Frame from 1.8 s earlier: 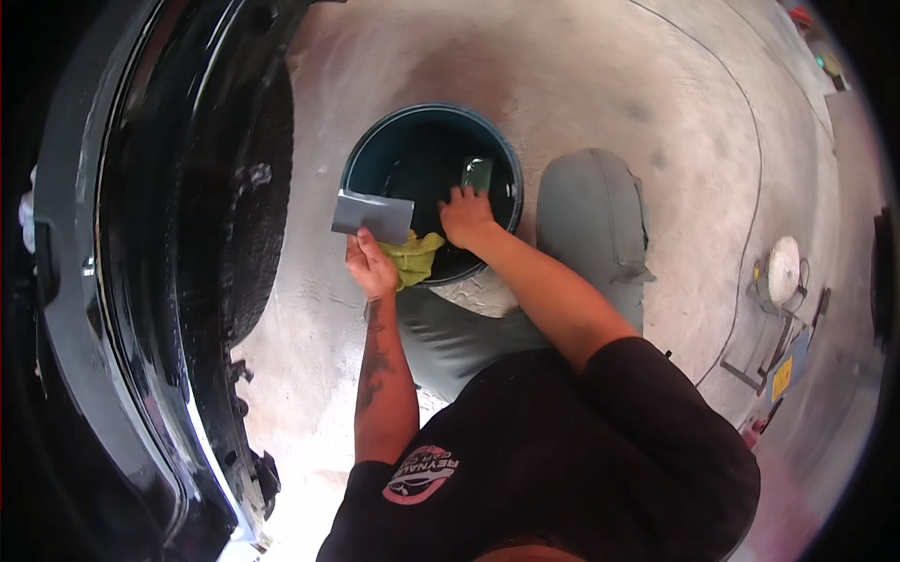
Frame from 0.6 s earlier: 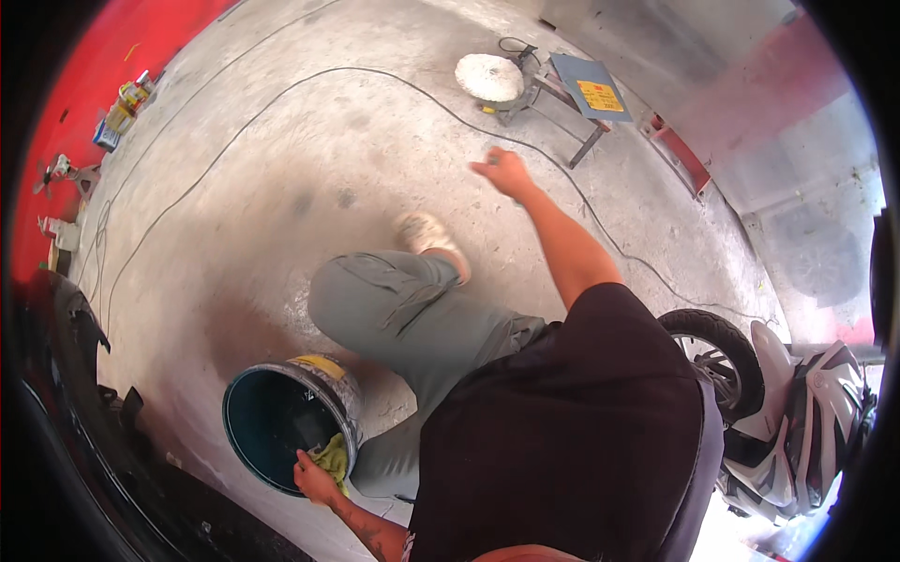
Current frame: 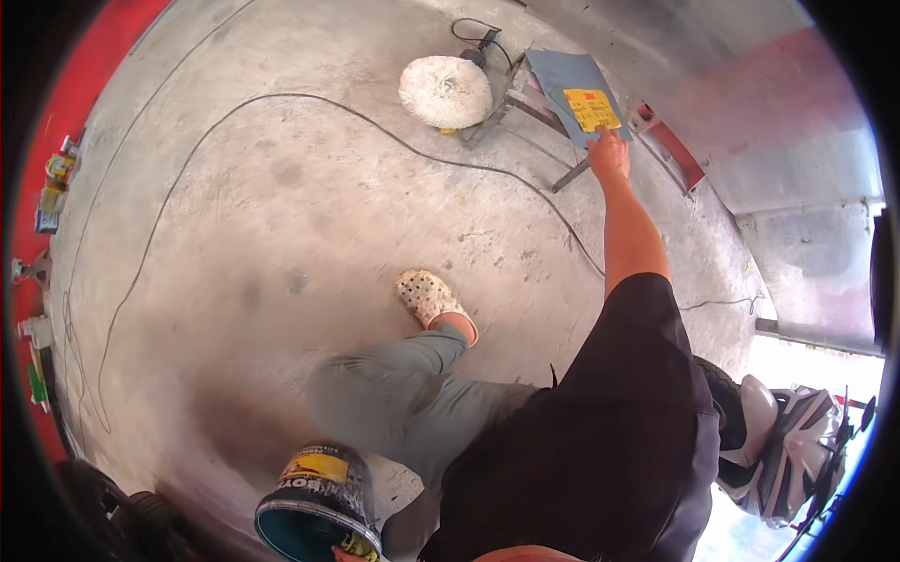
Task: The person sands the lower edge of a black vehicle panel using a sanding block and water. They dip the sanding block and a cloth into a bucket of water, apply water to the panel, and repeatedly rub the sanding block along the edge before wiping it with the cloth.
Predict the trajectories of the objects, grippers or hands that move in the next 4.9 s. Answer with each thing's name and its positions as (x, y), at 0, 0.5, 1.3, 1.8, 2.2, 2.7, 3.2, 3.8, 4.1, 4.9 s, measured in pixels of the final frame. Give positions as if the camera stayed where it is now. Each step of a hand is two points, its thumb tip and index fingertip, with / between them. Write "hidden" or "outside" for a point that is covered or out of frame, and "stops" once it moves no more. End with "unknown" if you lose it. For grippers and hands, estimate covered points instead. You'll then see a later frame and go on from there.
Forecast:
green sanding block: hidden hidden hidden (580, 124) (283, 411) (298, 561) outside (307, 542) hidden hidden
yellow-green cloth: (357, 548) outside outside (363, 553) (320, 532) (357, 555) (356, 552) (352, 543) (370, 482) outside
yellow-backed grey sandpaper: (592, 108) (593, 100) (590, 97) (548, 53) (191, 448) outside outside outside hidden hidden
left hand: (329, 540)/(329, 545) (331, 547)/(327, 556) (333, 551)/outside (333, 550)/(321, 545) (269, 533)/(270, 515) (324, 555)/(303, 544) (321, 547)/(285, 542) (321, 547)/(297, 534) (358, 481)/(348, 479) outside/(293, 561)
right hand: (588, 138)/(596, 124) (587, 126)/(594, 122) (611, 104)/(613, 106) (602, 79)/(574, 69) (222, 366)/(220, 374) outside outside (323, 546)/(297, 546) (333, 491)/(318, 491) (286, 521)/(293, 504)

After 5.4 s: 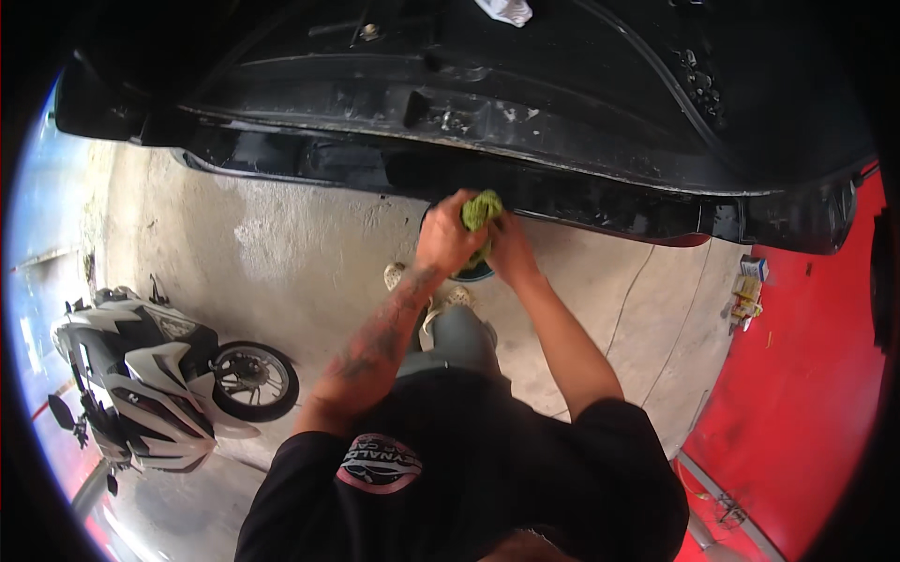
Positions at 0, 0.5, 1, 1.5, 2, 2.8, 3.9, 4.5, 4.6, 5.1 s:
green sanding block: hidden (423, 173) (457, 193) (464, 187) (429, 180) (376, 173) (364, 168) (327, 161) (312, 155) (430, 178)
yellow-green cloth: (481, 219) (322, 270) (411, 174) (306, 298) (353, 437) (345, 434) (328, 405) (368, 465) (351, 455) (379, 482)
yellow-backed grey sandpaper: hidden (425, 160) (461, 185) (466, 179) (430, 171) (377, 166) (364, 161) (328, 155) (344, 157) (432, 170)
left hand: (483, 218)/(476, 191) (329, 262)/(319, 246) (417, 171)/(403, 152) (313, 289)/(301, 278) (353, 427)/(345, 425) (344, 425)/(334, 421) (326, 397)/(320, 392) (367, 455)/(360, 453) (352, 447)/(346, 445) (383, 476)/(377, 474)
right hand: (477, 236)/(480, 208) (436, 190)/(426, 168) (466, 203)/(452, 186) (473, 196)/(458, 181) (440, 187)/(422, 175) (386, 180)/(370, 170) (373, 175)/(360, 158) (339, 168)/(329, 150) (321, 163)/(313, 148) (441, 186)/(425, 165)

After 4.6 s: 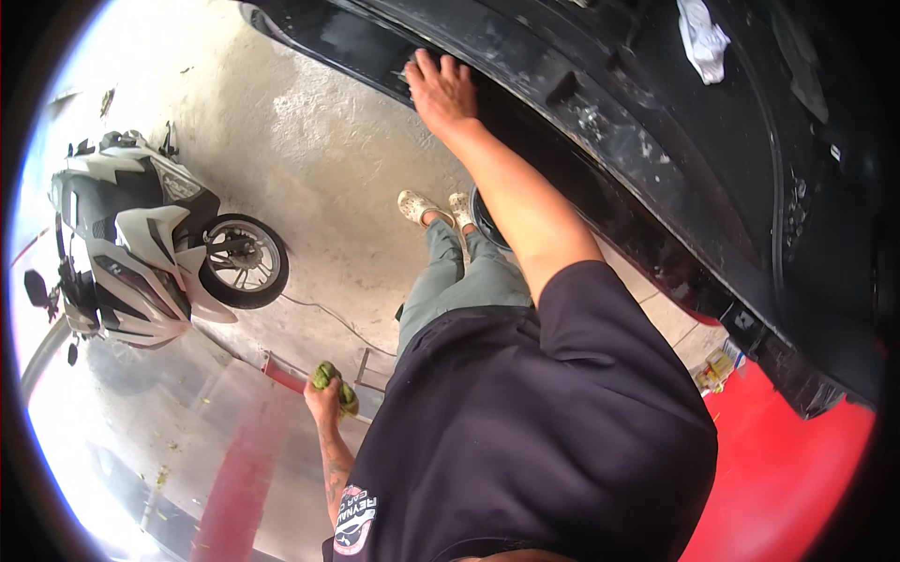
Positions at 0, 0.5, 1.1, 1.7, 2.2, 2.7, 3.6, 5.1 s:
green sanding block: (411, 70) (528, 154) (534, 157) (543, 169) (569, 187) (569, 186) (579, 205) (478, 134)
yellow-green cloth: (330, 382) (346, 412) (299, 374) (304, 373) (309, 363) (316, 363) (312, 362) (369, 404)
yellow-backed grey sandpaper: (447, 89) (533, 148) (539, 150) (549, 162) (575, 180) (575, 180) (585, 199) (480, 126)
left hand: (334, 376)/(328, 370) (352, 408)/(346, 403) (307, 367)/(299, 357) (314, 365)/(306, 357) (318, 358)/(311, 351) (323, 359)/(315, 351) (319, 357)/(310, 348) (374, 395)/(367, 391)
right hand: (418, 83)/(415, 63) (533, 166)/(531, 141) (536, 175)/(537, 150) (548, 187)/(551, 162) (575, 205)/(578, 183) (576, 206)/(578, 184) (584, 224)/(581, 204) (487, 148)/(472, 133)

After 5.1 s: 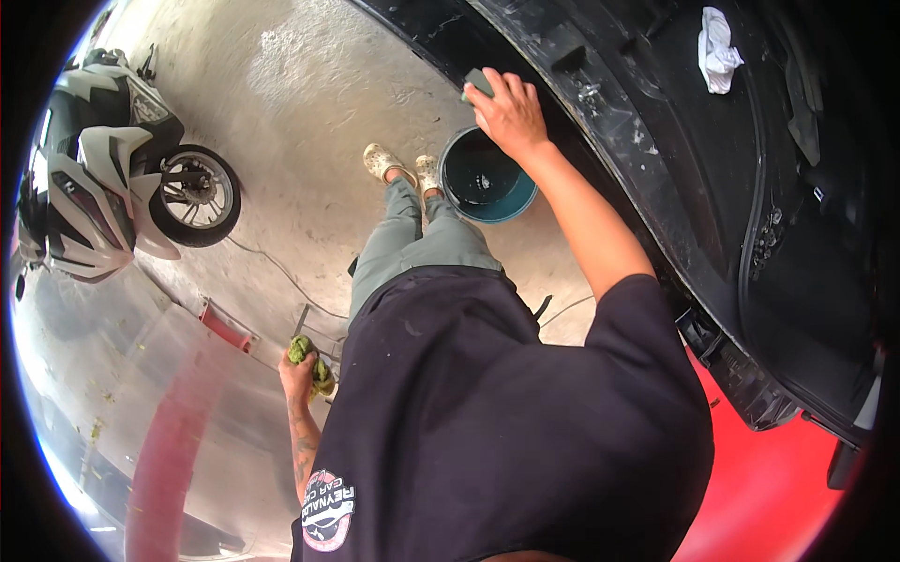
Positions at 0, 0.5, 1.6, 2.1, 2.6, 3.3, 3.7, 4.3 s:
green sanding block: (475, 89) (451, 61) (585, 216) (575, 201) (551, 161) (555, 163) (554, 168) (523, 144)
yellow-green cloth: (305, 357) (298, 337) (264, 302) (262, 307) (258, 299) (274, 322) (274, 315) (279, 308)
yellow-backed grey sandpaper: (480, 81) (455, 54) (592, 213) (583, 197) (558, 157) (561, 157) (561, 163) (530, 134)
left hand: (311, 348)/(304, 343) (302, 331)/(295, 322) (272, 296)/(266, 286) (271, 299)/(265, 291) (268, 292)/(261, 282) (280, 312)/(273, 303) (280, 307)/(273, 298) (285, 299)/(276, 290)
right hand: (480, 104)/(469, 86) (459, 78)/(446, 57) (581, 230)/(584, 211) (572, 214)/(573, 195) (551, 177)/(550, 156) (560, 173)/(550, 155) (555, 179)/(551, 158) (534, 158)/(529, 133)

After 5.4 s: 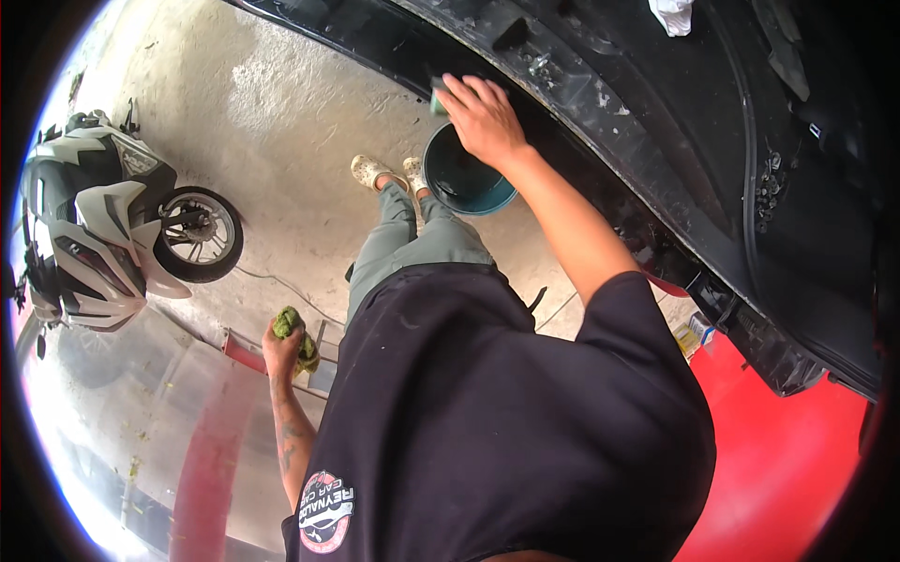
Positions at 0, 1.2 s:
green sanding block: (440, 98) (397, 94)
yellow-backed grey sandpaper: (442, 87) (397, 82)
right hand: (457, 112)/(443, 91) (407, 92)/(392, 74)

